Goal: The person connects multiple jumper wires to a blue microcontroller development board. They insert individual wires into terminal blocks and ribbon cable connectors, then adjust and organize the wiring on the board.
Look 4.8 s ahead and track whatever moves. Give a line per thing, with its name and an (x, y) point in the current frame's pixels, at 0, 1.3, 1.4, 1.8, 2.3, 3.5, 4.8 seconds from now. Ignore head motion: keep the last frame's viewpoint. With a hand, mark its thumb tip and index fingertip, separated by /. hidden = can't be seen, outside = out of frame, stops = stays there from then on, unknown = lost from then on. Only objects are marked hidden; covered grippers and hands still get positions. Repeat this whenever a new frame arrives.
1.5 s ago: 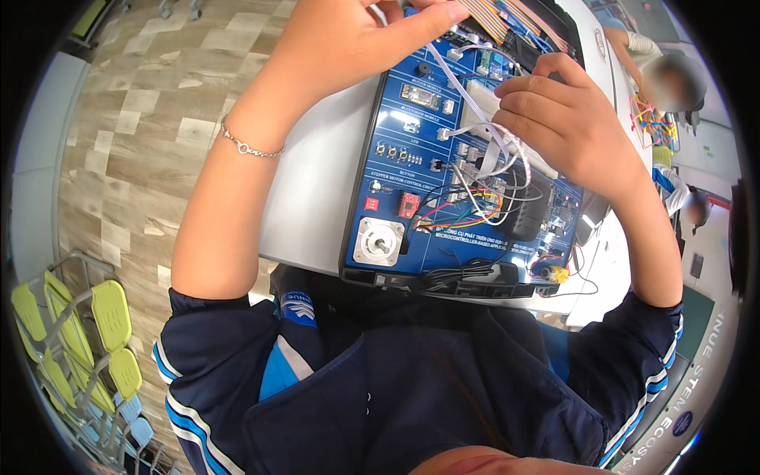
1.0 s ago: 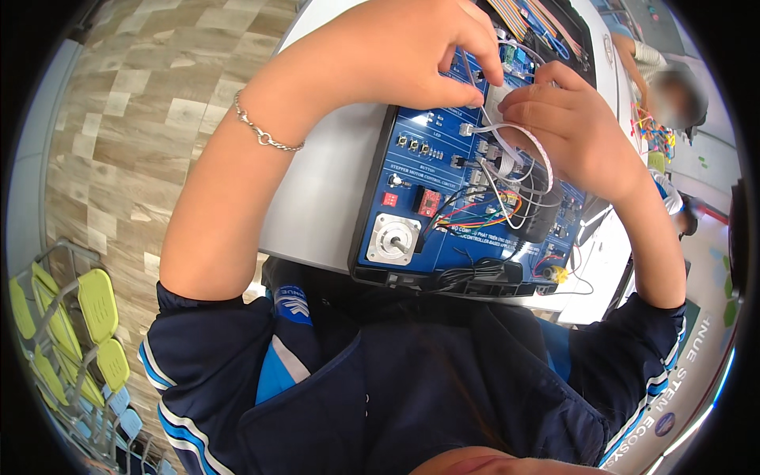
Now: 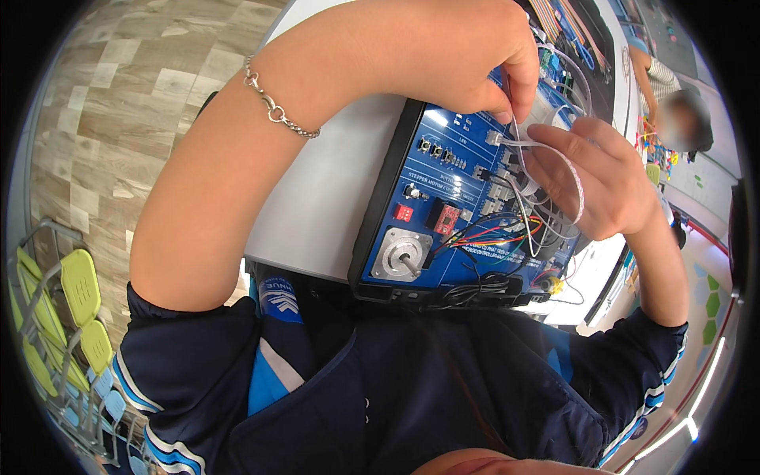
long white flat cable: (515, 126) (514, 130) (514, 127) (514, 126) (513, 129) (521, 134) (559, 125)
blue, green and purple jumper wire strip: hidden hidden hidden hidden hidden (568, 165) (548, 171)
left hand: (500, 116)/(510, 117) (492, 110)/(499, 109) (498, 114)/(507, 115) (508, 120)/(515, 125) (507, 120)/(516, 123) (502, 122)/(507, 124) (539, 100)/(541, 96)
right hand: (542, 162)/(539, 148) (539, 167)/(535, 149) (541, 165)/(537, 147) (541, 171)/(535, 151) (536, 169)/(536, 148) (554, 173)/(540, 143) (558, 182)/(563, 160)

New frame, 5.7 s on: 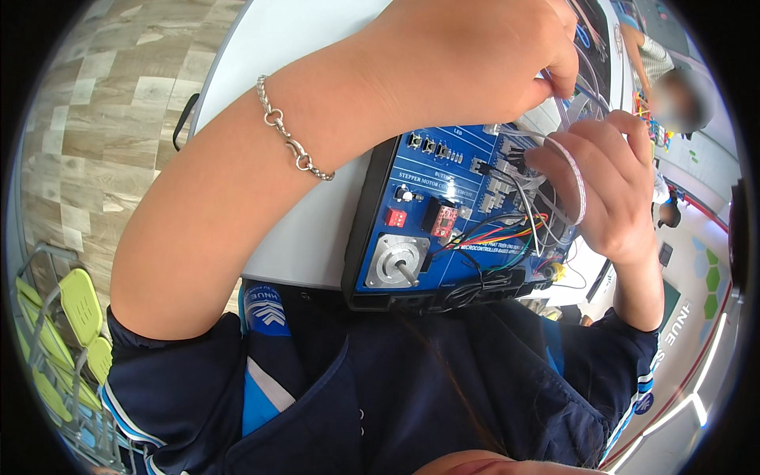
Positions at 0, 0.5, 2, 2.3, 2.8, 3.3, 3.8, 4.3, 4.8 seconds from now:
long white flat cable: (562, 109) (560, 109) (557, 97) (558, 98) (558, 98) (554, 94) hidden hidden hidden
blue, green and purple jumper wire strip: hidden hidden (547, 147) (554, 147) (549, 152) (553, 156) (557, 163) stops
left hand: (551, 80)/(547, 84) (547, 78)/(545, 86) (539, 82)/(545, 81) (542, 84)/(545, 83) (540, 79)/(543, 79) (535, 82)/(538, 80) (512, 116)/(518, 109) (506, 148)/(501, 128) (501, 140)/(481, 119)
right hand: (545, 168)/(553, 147) (548, 177)/(544, 139) (537, 151)/(541, 132) (541, 150)/(543, 127) (542, 154)/(545, 133) (537, 155)/(536, 136) (559, 169)/(548, 148) (544, 170)/(538, 135) (540, 163)/(539, 140)

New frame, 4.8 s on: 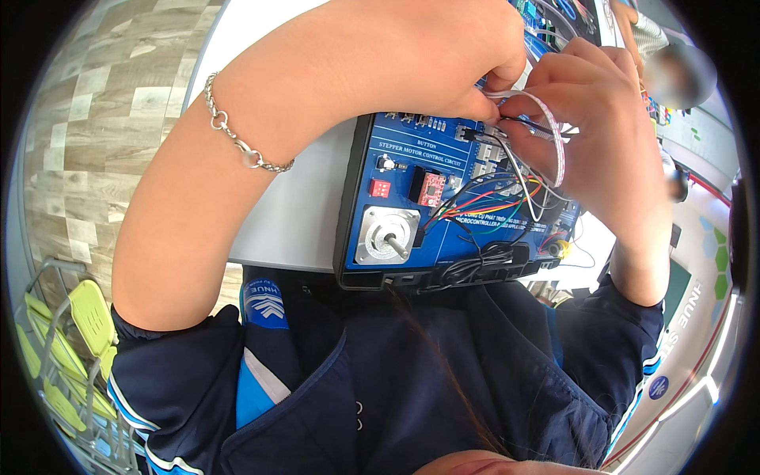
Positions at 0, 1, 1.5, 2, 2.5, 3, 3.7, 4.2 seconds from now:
blue, green and purple jumper wire strip: (544, 131) (576, 98) (595, 78) (588, 60) (602, 49) (600, 52) (579, 53) (622, 55)
left hand: (484, 108)/(462, 89) (472, 101)/(463, 92) (604, 86)/(580, 33) (562, 34)/(561, 16) (548, 8)/outside (540, 21)/(551, 9) (518, 4)/(527, 4) (548, 10)/(542, 12)
right hand: (531, 132)/(526, 107) (541, 115)/(536, 92) (605, 71)/(591, 45) (591, 55)/(593, 36) (595, 60)/(600, 36) (604, 55)/(601, 35) (588, 53)/(595, 29) (580, 43)/(577, 29)

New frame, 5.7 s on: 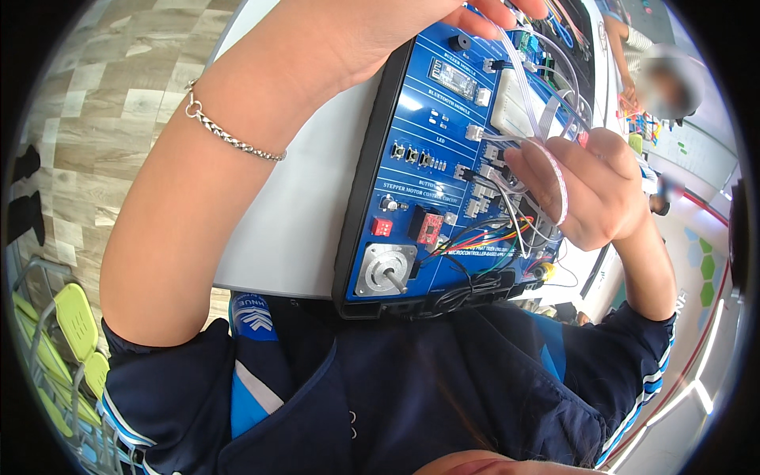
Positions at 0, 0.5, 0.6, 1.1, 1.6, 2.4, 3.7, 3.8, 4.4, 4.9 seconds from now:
blue, green and purple jumper wire strip: (568, 116) (569, 119) (568, 121) (562, 129) (554, 136) (543, 146) (590, 130) stops
right hand: (523, 157)/(523, 149) (517, 159)/(517, 146) (516, 157)/(517, 145) (534, 187)/(514, 149) (519, 167)/(521, 145) (513, 149)/(527, 143) (623, 138)/(625, 132) (617, 142)/(619, 135) (645, 242)/(647, 223) (646, 414)/(617, 418)

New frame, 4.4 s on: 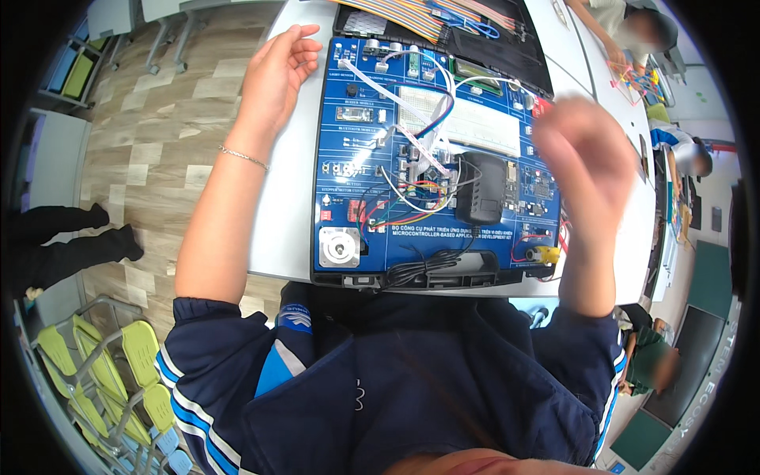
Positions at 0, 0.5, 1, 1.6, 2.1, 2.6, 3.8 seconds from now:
wide rainbow jumper wire ribbon: (398, 13) (398, 13) (398, 13) (398, 13) (420, 23) hidden hidden
left hand: (294, 27)/(315, 28) (287, 25)/(305, 25) (280, 5)/(297, 3) outside/(277, 1) outside outside outside
right hand: (541, 157)/(543, 141) (679, 377)/(640, 392) (698, 354)/(654, 361) (677, 252)/(661, 256) (641, 204)/(636, 205) (637, 200)/(632, 202) (631, 188)/(625, 192)

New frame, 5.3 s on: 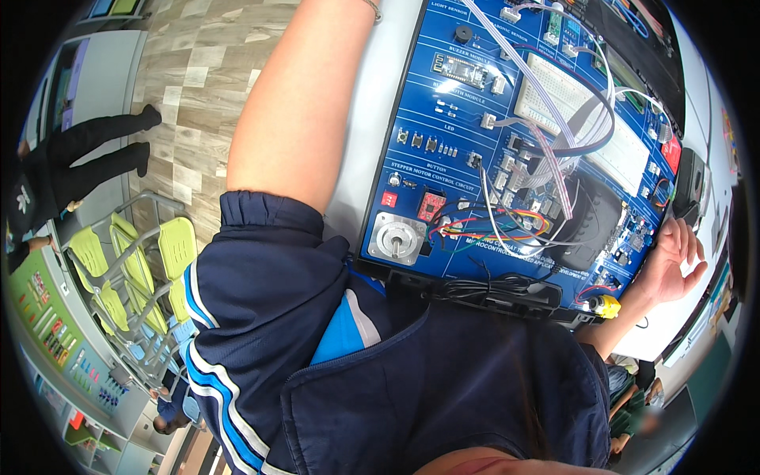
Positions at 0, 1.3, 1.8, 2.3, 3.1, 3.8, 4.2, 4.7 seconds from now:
wide rainbow jumper wire ribbon: hidden hidden hidden (660, 76) (687, 131) (693, 143) (692, 149) (692, 155)
right hand: (704, 267)/(699, 262) (704, 266)/(699, 262) (714, 298)/(718, 287) unknown

